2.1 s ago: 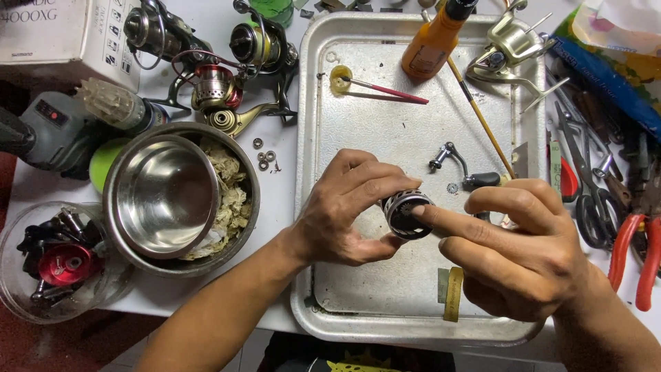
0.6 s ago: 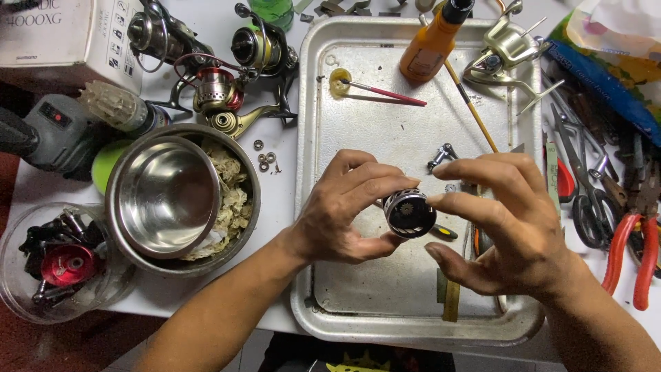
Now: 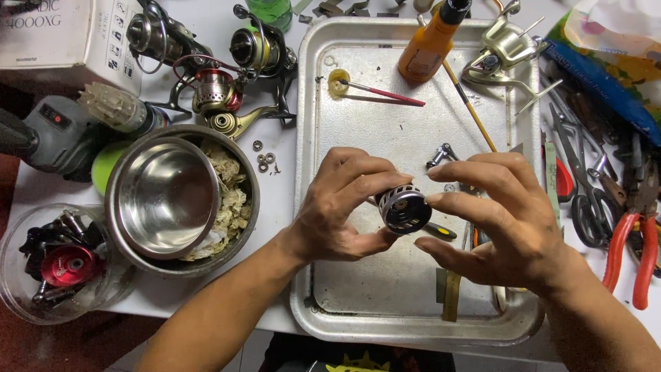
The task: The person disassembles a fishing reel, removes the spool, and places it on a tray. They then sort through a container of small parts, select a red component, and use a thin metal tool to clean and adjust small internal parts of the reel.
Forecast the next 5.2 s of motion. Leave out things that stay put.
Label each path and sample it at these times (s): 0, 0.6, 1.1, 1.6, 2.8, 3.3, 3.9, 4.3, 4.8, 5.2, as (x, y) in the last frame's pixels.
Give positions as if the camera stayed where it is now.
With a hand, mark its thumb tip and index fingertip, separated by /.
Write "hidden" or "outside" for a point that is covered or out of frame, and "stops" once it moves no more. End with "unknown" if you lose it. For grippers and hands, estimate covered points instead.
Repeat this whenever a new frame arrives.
dark perforated reel spool: (404, 208) (402, 207) (405, 200) (403, 192) (387, 172) (378, 158) stops
small toothed metal washer: (402, 205) hidden hidden (414, 197) hidden (422, 191) (414, 202) (411, 208) (410, 203) (404, 201)
left hand: (402, 222)/(404, 179) (402, 219)/(404, 178) (400, 210)/(405, 172) (399, 208)/(401, 169) (383, 191)/(386, 150) (376, 180)/(374, 134) (415, 214)/(415, 194) (415, 215)/(414, 204) (412, 211)/(417, 201) (411, 213)/(419, 198)
right hand: (419, 242)/(438, 199) (414, 234)/(433, 200) (409, 200)/(421, 197) (425, 198)/(433, 189) (433, 194)/(436, 190) (433, 186)/(434, 184) (427, 208)/(422, 204) (420, 213)/(417, 211) (419, 210)/(417, 210) (419, 207)/(417, 212)

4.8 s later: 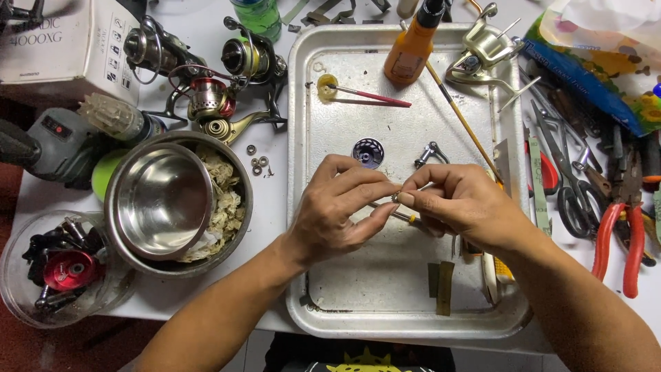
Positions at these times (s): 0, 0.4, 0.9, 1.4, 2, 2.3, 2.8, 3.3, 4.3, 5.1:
small toothed metal washer: (396, 196) (389, 194) (379, 192) (376, 184) (382, 189) (385, 190) (382, 190) (384, 190) (378, 195) (380, 196)
thin metal file with black and yellow handle: (405, 217) (405, 217) (397, 214) (472, 181) (453, 199) (451, 197) (445, 197) (426, 198) (429, 204) (422, 204)
left hand: (396, 203)/(400, 193) (394, 204)/(400, 189) (385, 203)/(387, 180) (378, 197)/(378, 177) (384, 202)/(384, 185) (388, 203)/(390, 184) (380, 201)/(383, 185) (383, 201)/(384, 188) (372, 203)/(375, 186) (379, 211)/(381, 195)
right hand: (405, 203)/(404, 204) (404, 200)/(403, 205) (410, 227)/(408, 214) (495, 200)/(487, 176) (467, 209)/(460, 201) (460, 205)/(460, 197) (456, 210)/(445, 194) (437, 211)/(424, 192) (450, 213)/(429, 192) (440, 213)/(421, 196)

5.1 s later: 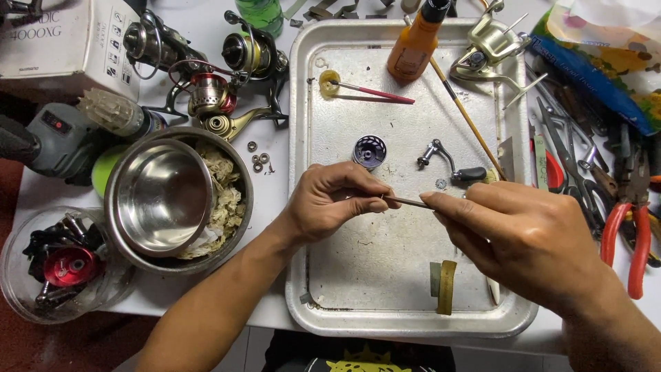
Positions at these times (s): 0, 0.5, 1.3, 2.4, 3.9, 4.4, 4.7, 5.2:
small toothed metal washer: (383, 196) (382, 193) (380, 196) (387, 200) (387, 198) (372, 187) (372, 191) (378, 197)
thin metal file with black and yellow handle: (427, 206) (424, 201) (432, 204) (422, 205) (422, 203) (463, 193) (454, 204) (434, 212)
left hand: (382, 211)/(385, 196) (382, 207)/(384, 192) (381, 207)/(381, 189) (385, 215)/(385, 197) (382, 208)/(383, 192) (366, 196)/(377, 179) (367, 201)/(375, 180) (378, 209)/(380, 191)
right hand: (444, 214)/(425, 197) (443, 209)/(421, 192) (449, 213)/(432, 196) (455, 221)/(420, 195) (460, 220)/(424, 196) (469, 208)/(445, 184) (462, 213)/(440, 191) (447, 230)/(428, 206)

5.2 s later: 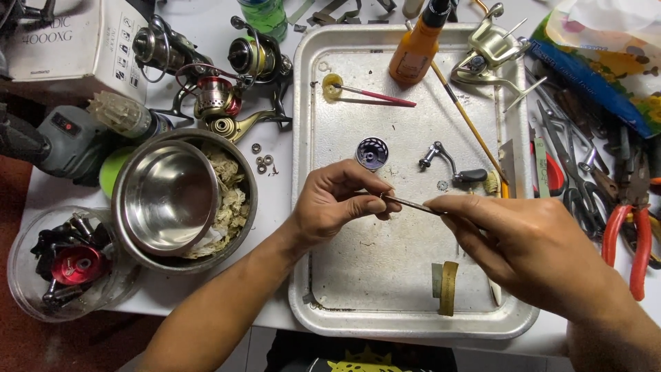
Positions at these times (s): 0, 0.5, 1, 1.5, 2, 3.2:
small toothed metal washer: (381, 196) (391, 202) (397, 206) (390, 203) (397, 209) (395, 206)
left hand: (381, 208)/(383, 191) (390, 216)/(394, 200) (395, 217)/(394, 205) (385, 209)/(385, 194) (395, 221)/(395, 205) (393, 219)/(393, 203)
right hand: (448, 229)/(430, 205) (449, 227)/(427, 207) (460, 228)/(435, 208) (465, 238)/(440, 213) (459, 234)/(435, 211) (451, 234)/(430, 211)

